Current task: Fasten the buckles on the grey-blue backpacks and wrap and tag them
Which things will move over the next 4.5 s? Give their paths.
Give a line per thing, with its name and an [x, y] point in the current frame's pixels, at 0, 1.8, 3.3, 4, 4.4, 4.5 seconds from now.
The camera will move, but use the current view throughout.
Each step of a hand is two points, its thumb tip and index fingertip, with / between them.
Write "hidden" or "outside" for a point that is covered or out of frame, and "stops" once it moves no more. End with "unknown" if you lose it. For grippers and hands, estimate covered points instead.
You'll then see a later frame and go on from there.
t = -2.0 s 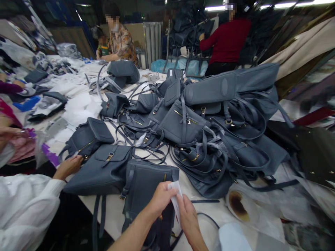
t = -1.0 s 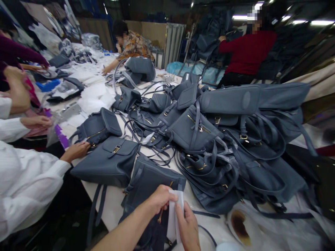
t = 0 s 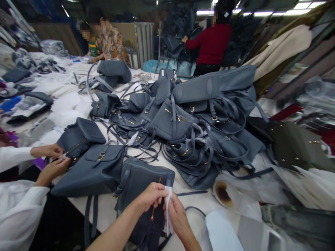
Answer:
white wrapping paper strip: [168, 208] [162, 201] [167, 209] [166, 210] [164, 207] [161, 205]

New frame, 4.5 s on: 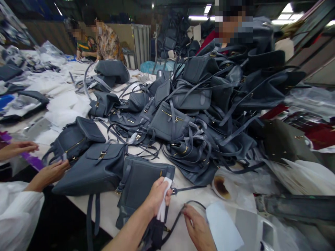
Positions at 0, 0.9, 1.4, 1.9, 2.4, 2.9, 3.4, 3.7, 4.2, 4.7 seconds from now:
white wrapping paper strip: [164, 197] [160, 198] [162, 197] [165, 209] [166, 206] [175, 221] [176, 220] [176, 220] [173, 207] [172, 216]
grey-blue backpack with buckle strap: [143, 190] [145, 189] [145, 189] [146, 191] [146, 190] [148, 192] [148, 191] [148, 192] stops
left hand: [171, 180]/[168, 185] [171, 182]/[167, 183] [172, 182]/[168, 186] [175, 188]/[171, 193] [175, 188]/[175, 192] [164, 183]/[166, 193] [169, 191]/[169, 195] [167, 193]/[167, 200] [169, 206]/[172, 209] [171, 206]/[172, 215]
right hand: [181, 211]/[179, 211] [175, 189]/[175, 189] [176, 191]/[177, 194] [162, 194]/[166, 202] [178, 193]/[174, 200] [178, 195]/[173, 198] [177, 196]/[173, 200] [175, 194]/[174, 202] stops

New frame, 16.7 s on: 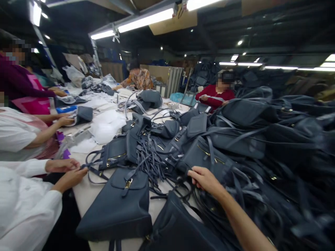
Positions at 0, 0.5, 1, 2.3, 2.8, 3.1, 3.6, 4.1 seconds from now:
loose grey-blue strap: [182, 181] outside hidden hidden hidden hidden hidden hidden

